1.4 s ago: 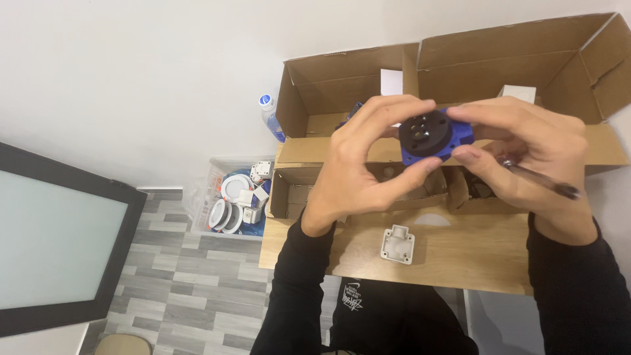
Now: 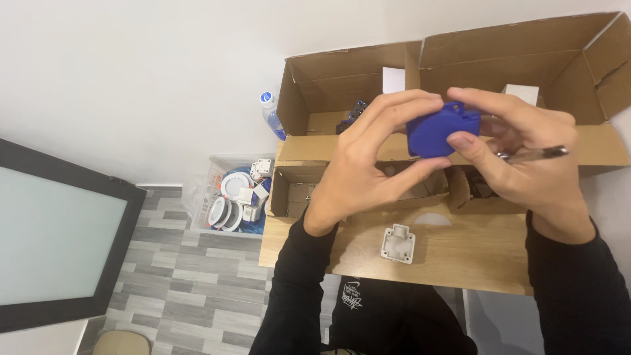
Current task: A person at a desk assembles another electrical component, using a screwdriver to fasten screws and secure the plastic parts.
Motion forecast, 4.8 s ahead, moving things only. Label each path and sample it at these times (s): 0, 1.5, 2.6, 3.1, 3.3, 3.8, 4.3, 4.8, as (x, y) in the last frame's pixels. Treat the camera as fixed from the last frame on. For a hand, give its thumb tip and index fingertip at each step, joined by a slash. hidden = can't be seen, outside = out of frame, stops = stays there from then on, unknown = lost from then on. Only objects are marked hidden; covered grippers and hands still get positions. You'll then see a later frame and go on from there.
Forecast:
blue and black socket insert: (443, 130) (354, 111) (314, 115) (328, 120) stops
white plastic socket housing: (397, 244) (397, 244) (389, 223) (426, 182) (425, 170) (427, 163) (426, 149) (428, 144)
orange-handled screwdriver: (518, 157) (448, 194) (428, 229) (500, 220) (504, 217) (499, 202) (496, 200) (490, 193)
left hand: (447, 162)/(440, 105) (386, 119)/(366, 87) (342, 105)/(331, 94) (437, 193)/(448, 145) (430, 195)/(437, 133) (440, 203)/(439, 126) (432, 181)/(433, 116) (432, 181)/(432, 113)
right hand: (453, 138)/(458, 95) (406, 197)/(406, 161) (405, 256)/(371, 209) (466, 195)/(441, 163) (442, 201)/(448, 151) (431, 199)/(442, 142) (429, 191)/(451, 127) (436, 193)/(453, 121)

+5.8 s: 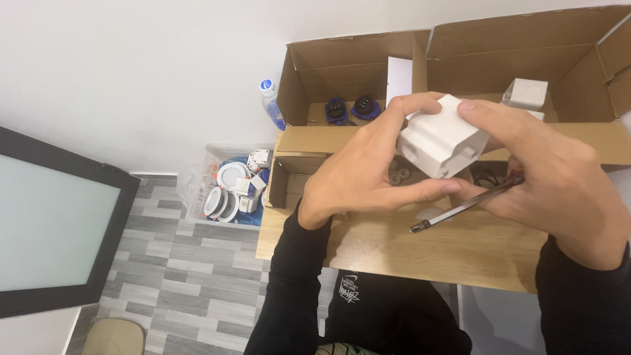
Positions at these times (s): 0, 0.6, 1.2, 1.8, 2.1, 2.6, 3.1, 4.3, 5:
white plastic socket housing: (443, 137) (444, 130) (448, 138) (454, 125) (456, 125) (453, 128) (450, 125) (460, 126) (459, 123)
orange-handled screwdriver: (496, 191) (499, 191) (495, 189) (504, 181) (511, 177) (518, 181) (515, 188) (545, 184) (536, 173)
left hand: (452, 189)/(439, 109) (443, 171)/(432, 114) (452, 177)/(441, 98) (448, 163)/(436, 91) (448, 162)/(438, 89) (438, 157)/(442, 95) (442, 168)/(451, 89) (440, 173)/(449, 92) (427, 149)/(442, 129)
right hand: (447, 187)/(469, 112) (441, 187)/(481, 104) (448, 174)/(471, 111) (446, 184)/(494, 85) (456, 183)/(494, 83) (457, 166)/(490, 89) (463, 149)/(479, 114) (471, 176)/(495, 109) (467, 165)/(491, 92)

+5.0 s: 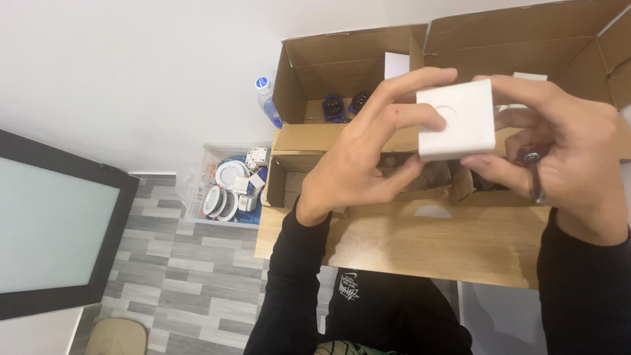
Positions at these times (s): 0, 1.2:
orange-handled screwdriver: (534, 170) (522, 162)
left hand: (423, 147)/(438, 126) (440, 147)/(408, 146)
right hand: (464, 162)/(488, 87) (452, 141)/(480, 82)

